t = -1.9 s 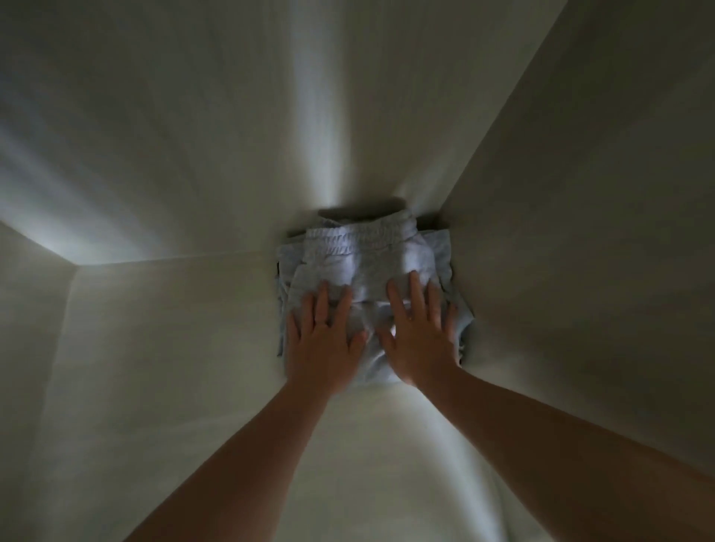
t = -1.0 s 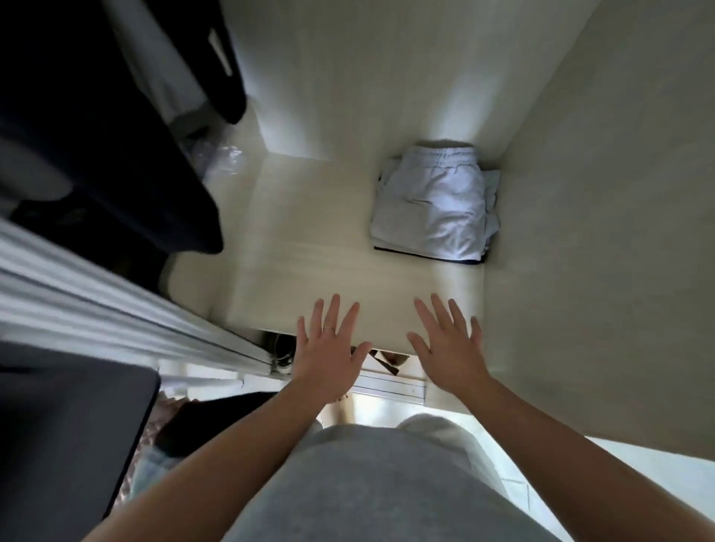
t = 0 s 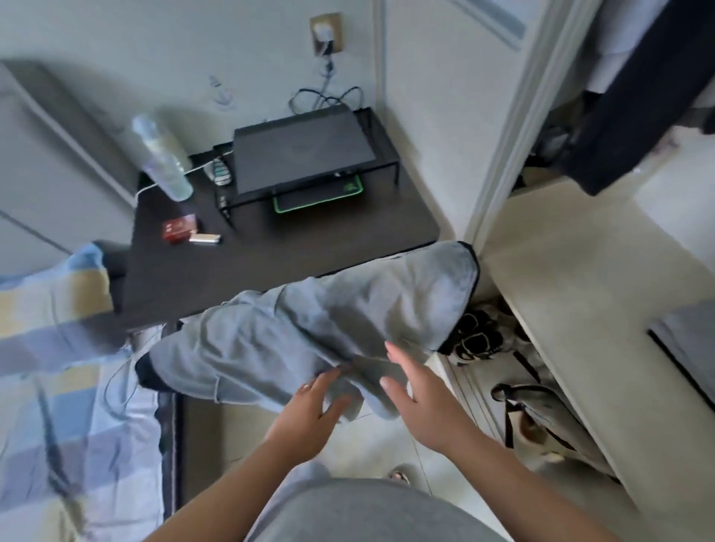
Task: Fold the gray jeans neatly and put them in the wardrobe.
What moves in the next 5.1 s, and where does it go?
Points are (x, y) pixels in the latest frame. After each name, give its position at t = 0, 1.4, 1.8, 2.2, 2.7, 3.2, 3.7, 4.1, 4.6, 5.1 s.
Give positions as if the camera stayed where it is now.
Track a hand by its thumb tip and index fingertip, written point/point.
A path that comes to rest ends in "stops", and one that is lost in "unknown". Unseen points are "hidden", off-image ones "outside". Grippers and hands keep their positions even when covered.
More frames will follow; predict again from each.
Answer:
gray jeans: (313, 330) (267, 404) (276, 370) (289, 364) (278, 390) (120, 326) hidden hidden outside outside
left hand: (344, 395)/(342, 366) (124, 401)/(98, 435) (168, 396)/(153, 396) (185, 386)/(170, 410) (170, 385)/(160, 416) outside unknown
right hand: (384, 375)/(385, 339) (253, 295)/(249, 335) (231, 272)/(225, 314) (238, 289)/(245, 324) (223, 262)/(221, 306) outside unknown

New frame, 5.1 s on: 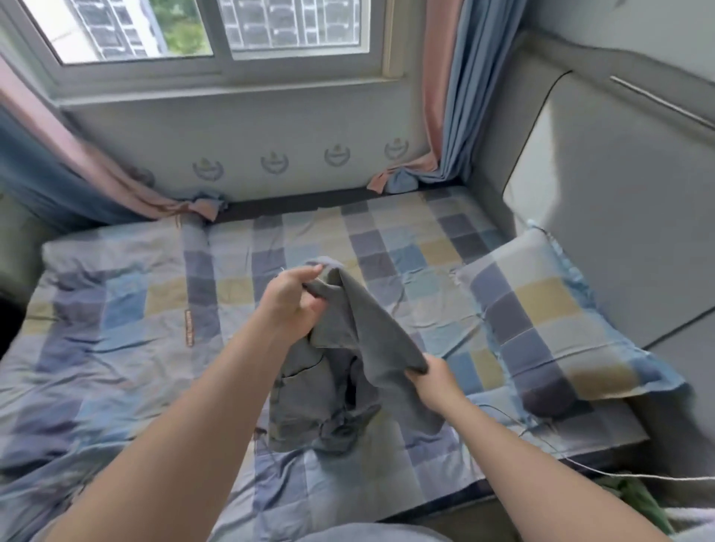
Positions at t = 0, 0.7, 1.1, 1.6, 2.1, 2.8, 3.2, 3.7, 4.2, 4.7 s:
gray jeans: (346, 363) (412, 360) (402, 348) (406, 354) (388, 348) (388, 345) (408, 366) (378, 365) (384, 350) (402, 360)
left hand: (323, 271)/(330, 265) (399, 348)/(397, 342) (384, 262)/(396, 278) (412, 269)/(395, 259) (407, 305)/(397, 295) (313, 226)/(355, 240) (398, 327)/(401, 328) (356, 271)/(363, 275) (358, 255)/(368, 257) (361, 265)/(362, 257)
right hand: (407, 370)/(408, 372) (422, 289)/(416, 276) (406, 333)/(429, 253) (412, 299)/(411, 285) (419, 271)/(427, 246) (405, 314)/(403, 314) (426, 263)/(420, 278) (403, 319)/(406, 321) (409, 326)/(400, 321) (445, 315)/(451, 328)

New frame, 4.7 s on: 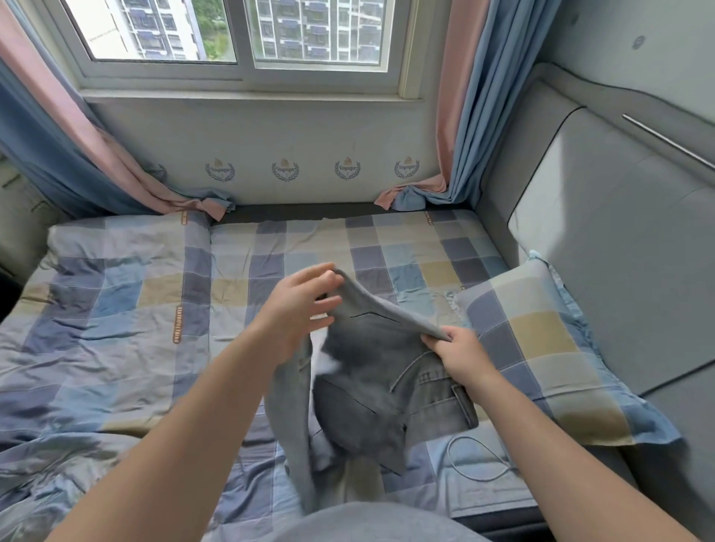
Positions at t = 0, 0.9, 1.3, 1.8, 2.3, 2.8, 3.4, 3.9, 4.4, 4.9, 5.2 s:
gray jeans: (369, 380) (345, 389) (331, 402) (358, 392) (360, 391) (343, 398) (335, 401) (340, 414) (336, 442) (337, 409) (327, 340)
left hand: (334, 276)/(338, 268) (351, 288)/(357, 293) (367, 350)/(365, 349) (339, 356)/(337, 349) (293, 333)/(300, 340) (337, 318)/(346, 313) (287, 331)/(310, 320) (210, 389)/(223, 374) (198, 448)/(212, 430) (219, 375)/(234, 374) (222, 270)/(226, 263)
right hand: (423, 337)/(427, 352) (403, 287)/(403, 264) (365, 325)/(360, 291) (382, 305)/(407, 303) (444, 318)/(447, 303) (352, 347)/(368, 306) (386, 345)/(371, 339) (461, 359)/(451, 365) (474, 388)/(461, 381) (445, 343)/(441, 341) (453, 248)/(455, 236)

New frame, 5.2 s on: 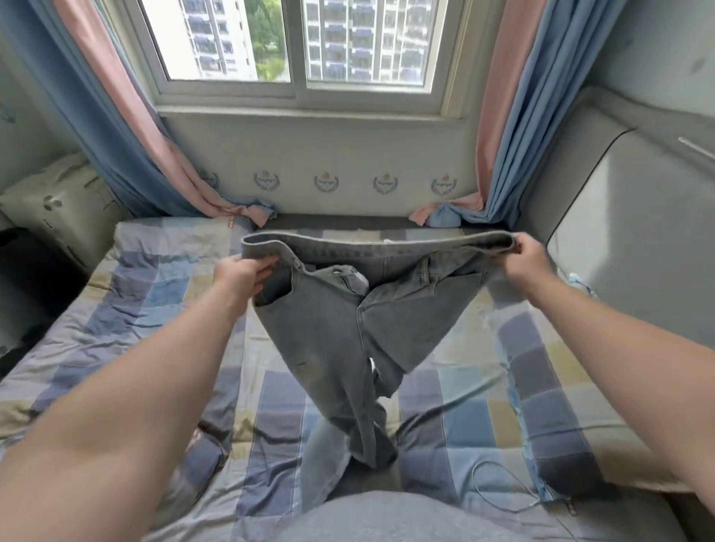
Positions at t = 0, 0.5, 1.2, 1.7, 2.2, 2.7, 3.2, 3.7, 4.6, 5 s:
gray jeans: (363, 335) (348, 177) (368, 40) (370, 9) outside outside outside outside outside (21, 215)
left hand: (273, 261)/(276, 256) outside outside outside outside outside outside unknown
right hand: (492, 256)/(495, 244) outside outside outside unknown

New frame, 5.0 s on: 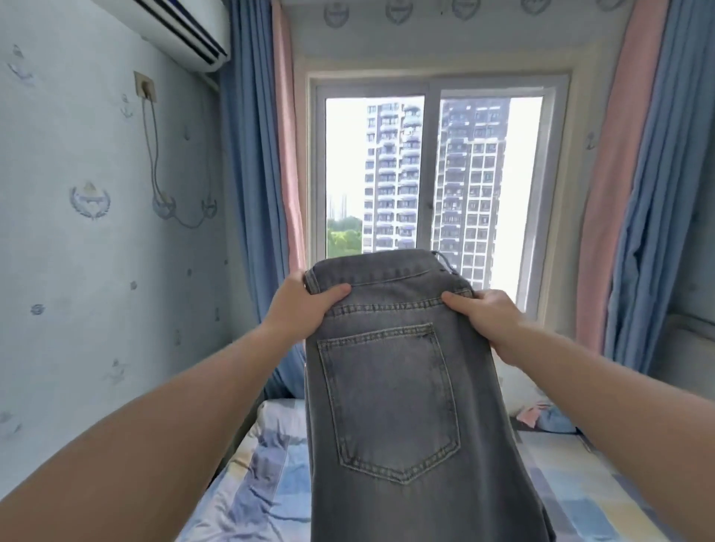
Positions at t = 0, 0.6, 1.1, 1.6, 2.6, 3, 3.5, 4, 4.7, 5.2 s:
gray jeans: (413, 408) (362, 540) outside outside outside outside outside outside outside outside
left hand: (352, 283)/(329, 281) (320, 441)/(310, 443) (322, 512)/(310, 505) outside outside outside outside outside unknown
right hand: (438, 293)/(442, 306) (364, 441)/(369, 449) (346, 507)/(358, 494) outside outside outside outside outside unknown

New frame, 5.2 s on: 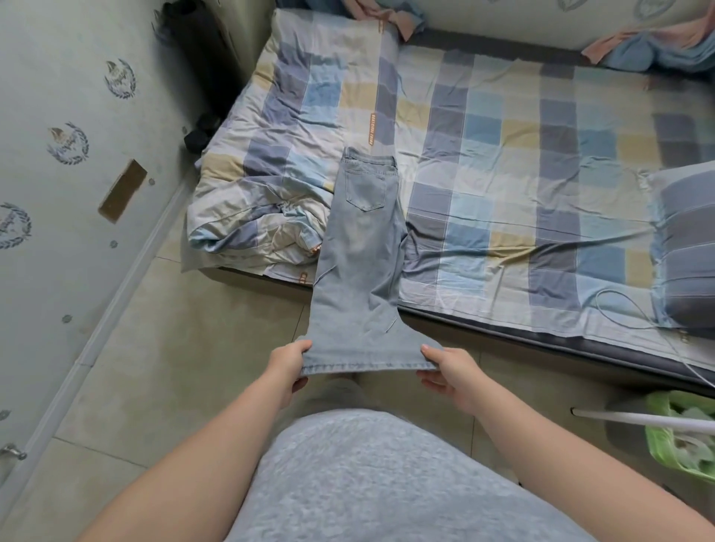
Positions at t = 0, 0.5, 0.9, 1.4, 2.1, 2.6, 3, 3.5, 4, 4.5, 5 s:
gray jeans: (360, 268) (361, 202) (362, 194) (361, 189) (361, 189) (362, 208) (364, 207) (363, 227) (368, 188) (378, 179) (373, 209)
left hand: (310, 343)/(310, 348) (321, 186)/(323, 193) (331, 133)/(334, 138) (344, 140)/(350, 150) (338, 241)/(341, 246) (335, 261)/(317, 262) (334, 262)/(328, 268) (329, 287)/(324, 291) (333, 207)/(335, 213) (355, 149)/(360, 151) (367, 204)/(365, 189)
right hand: (419, 348)/(417, 354) (416, 194)/(412, 197) (408, 137)/(405, 137) (396, 144)/(396, 158) (393, 235)/(390, 246) (383, 266)/(395, 275) (394, 272)/(393, 275) (396, 300)/(396, 305) (417, 211)/(412, 215) (420, 171)/(418, 168) (384, 205)/(395, 194)

